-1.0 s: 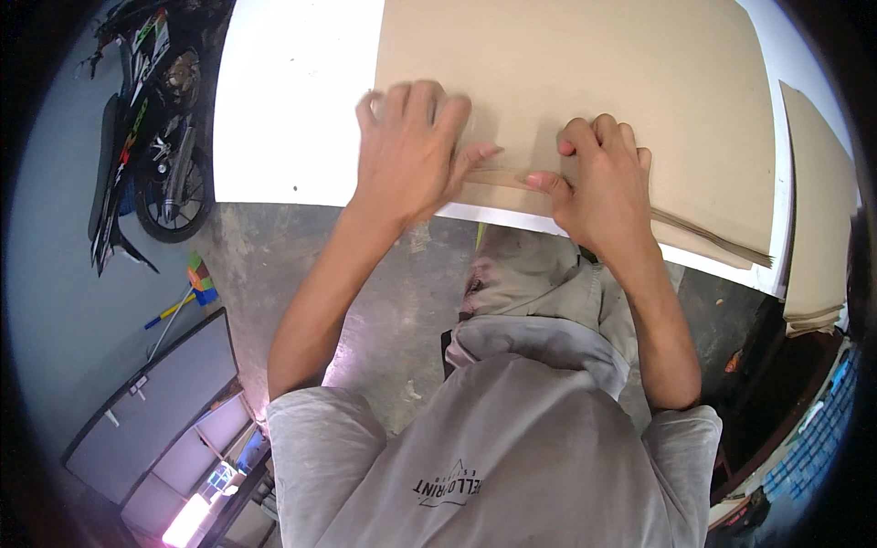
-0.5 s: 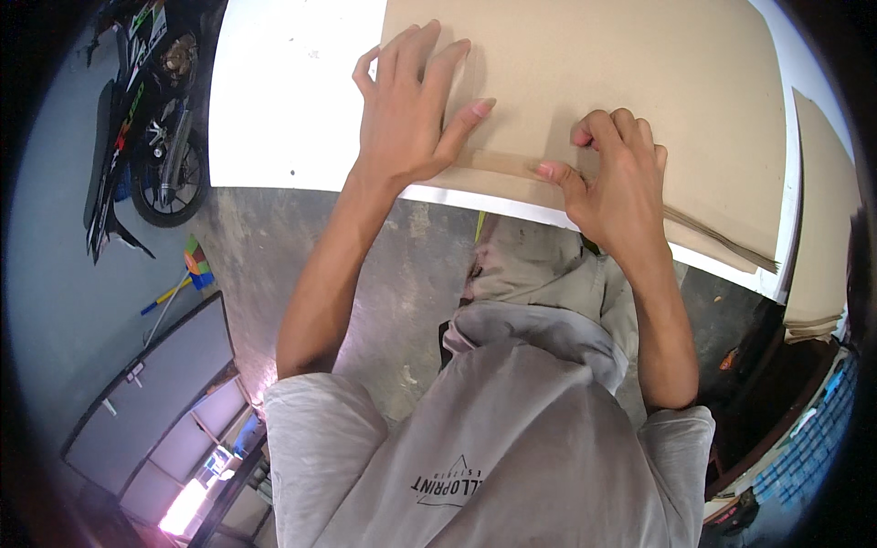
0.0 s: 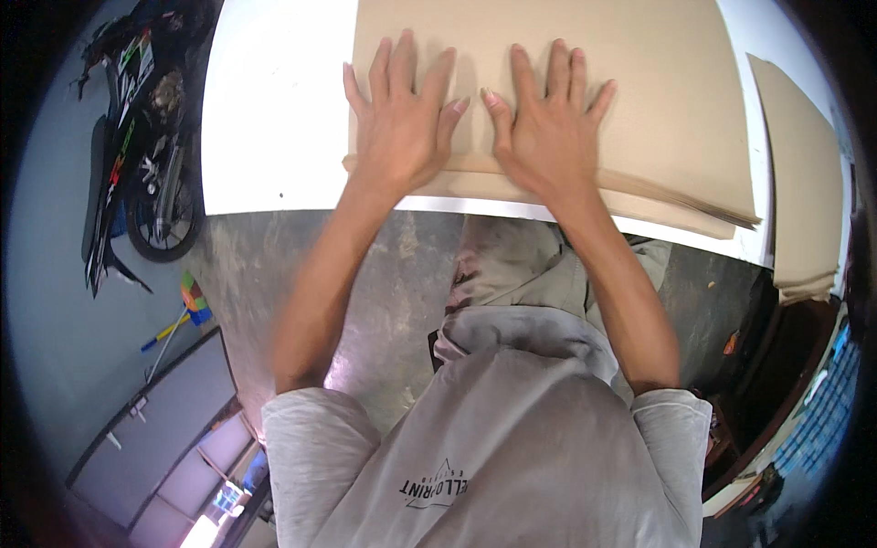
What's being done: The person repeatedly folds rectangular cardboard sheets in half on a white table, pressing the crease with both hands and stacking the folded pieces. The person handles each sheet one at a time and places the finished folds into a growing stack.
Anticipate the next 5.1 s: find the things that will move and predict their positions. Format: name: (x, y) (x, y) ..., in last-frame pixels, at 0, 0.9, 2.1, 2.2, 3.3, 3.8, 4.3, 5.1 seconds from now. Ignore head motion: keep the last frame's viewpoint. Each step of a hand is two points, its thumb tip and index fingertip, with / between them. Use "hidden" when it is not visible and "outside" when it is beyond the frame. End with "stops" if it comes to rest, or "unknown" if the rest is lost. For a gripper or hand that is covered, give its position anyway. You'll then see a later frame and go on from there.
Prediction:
bunch of brown cardboard sheets with a folded edge: (541, 71) (573, 47) stops
left hand: (461, 98)/(448, 53) (579, 100)/(558, 62) (607, 126)/(587, 74) (553, 114)/(522, 60) (508, 112)/(496, 63) (581, 114)/(562, 60) (566, 109)/(543, 56) (684, 177)/(699, 125)
right hand: (495, 96)/(522, 49) (609, 116)/(625, 73) (665, 115)/(694, 93) (664, 117)/(694, 94) (593, 93)/(616, 68) (679, 117)/(704, 90) (754, 161)/(740, 127) (738, 136)/(760, 111)

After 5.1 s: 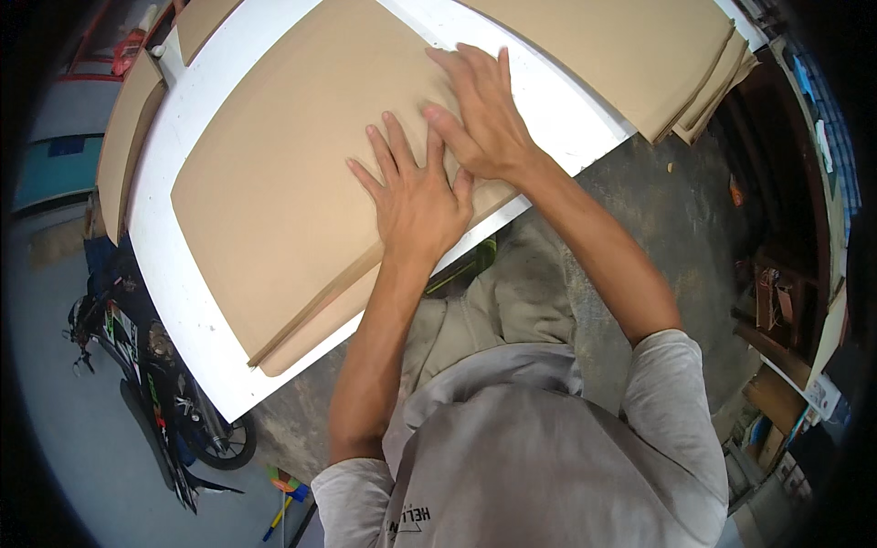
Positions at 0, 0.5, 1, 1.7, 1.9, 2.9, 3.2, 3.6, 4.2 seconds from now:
bunch of brown cardboard sheets with a folded edge: (318, 162) (318, 162) (318, 162) (318, 162) (318, 162) (296, 181) (345, 195) (475, 77) (580, 2)
left hand: (465, 169)/(430, 115) (409, 155)/(386, 126) (452, 159)/(422, 124) (461, 164)/(444, 125) (444, 183)/(419, 147) (335, 306)/(323, 297) (402, 342)/(393, 333) (433, 362)/(403, 342) (403, 314)/(378, 293)
right hand: (420, 105)/(424, 47) (383, 158)/(385, 88) (425, 84)/(409, 65) (422, 114)/(418, 58) (413, 113)/(409, 66) (471, 226)/(473, 230) (432, 265)/(442, 255) (628, 69)/(616, 73) (695, 58)/(701, 60)

